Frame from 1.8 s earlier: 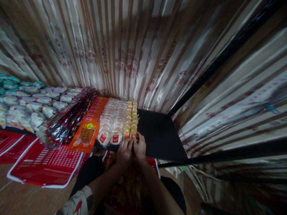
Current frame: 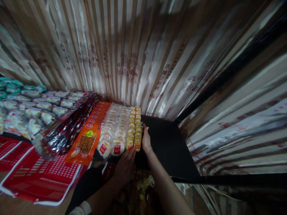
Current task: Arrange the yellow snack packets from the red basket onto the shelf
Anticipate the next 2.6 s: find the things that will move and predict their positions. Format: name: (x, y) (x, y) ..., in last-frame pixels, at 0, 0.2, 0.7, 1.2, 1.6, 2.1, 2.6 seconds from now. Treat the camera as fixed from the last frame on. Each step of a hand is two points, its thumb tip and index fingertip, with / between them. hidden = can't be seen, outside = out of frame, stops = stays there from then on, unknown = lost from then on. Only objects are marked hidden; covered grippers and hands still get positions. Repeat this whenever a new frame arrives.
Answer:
left hand: (132, 162)/(136, 151) (132, 162)/(137, 151) (132, 161)/(136, 152) (118, 189)/(122, 176) (115, 191)/(119, 178) (127, 192)/(130, 180) (129, 182)/(134, 170)
right hand: (147, 128)/(143, 124) (147, 125)/(141, 122) (161, 153)/(153, 146) (128, 187)/(126, 181) (129, 191)/(127, 181) (140, 182)/(140, 189) (141, 188)/(139, 180)

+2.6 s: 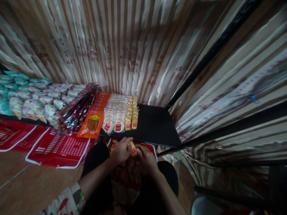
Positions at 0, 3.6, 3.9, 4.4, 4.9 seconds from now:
yellow snack packet: (132, 148) (140, 101) stops
left hand: (129, 146)/(133, 139) (155, 134)/(152, 126) (132, 152)/(134, 148) unknown
right hand: (138, 150)/(137, 147) (149, 126)/(148, 123) (135, 150)/(132, 147) (133, 149)/(131, 146) (135, 153)/(133, 151)

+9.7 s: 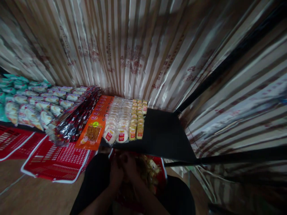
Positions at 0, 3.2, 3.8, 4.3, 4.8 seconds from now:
right hand: (123, 159)/(121, 157) (154, 134)/(152, 129) (125, 158)/(120, 155) (120, 149)/(117, 148) (123, 153)/(118, 151)

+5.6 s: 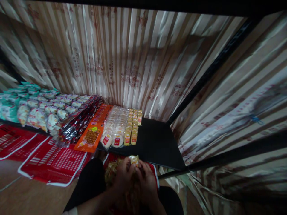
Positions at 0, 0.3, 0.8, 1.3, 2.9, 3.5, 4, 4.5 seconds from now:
yellow snack packet: (134, 161) (145, 150) (145, 132) (141, 123) stops
yellow snack packet: hidden hidden hidden hidden hidden hidden (121, 172) (130, 168)
left hand: (134, 163)/(133, 165) (143, 152)/(143, 149) (148, 139)/(145, 134) (147, 129)/(144, 125) (145, 140)/(143, 136) (111, 173)/(113, 164) (116, 165)/(115, 163) unknown
right hand: (137, 167)/(137, 161) (147, 155)/(147, 151) (147, 135)/(146, 134) (143, 126)/(142, 126) (143, 129)/(144, 129) (124, 175)/(121, 167) (126, 175)/(123, 169) (138, 171)/(138, 164)

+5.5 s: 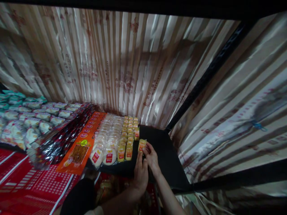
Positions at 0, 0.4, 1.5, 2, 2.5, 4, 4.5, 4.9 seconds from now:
yellow snack packet: (142, 146) (139, 137) (136, 135) stops
yellow snack packet: hidden hidden hidden hidden hidden (142, 169) (139, 144) (136, 139)
left hand: (144, 160)/(141, 153) (142, 150)/(139, 145) unknown
right hand: (143, 148)/(144, 142) (139, 138)/(140, 134) (136, 138)/(139, 132) (140, 151)/(142, 147) (127, 206)/(124, 199) (142, 175)/(142, 168) (140, 148)/(140, 144) (138, 142)/(138, 137)

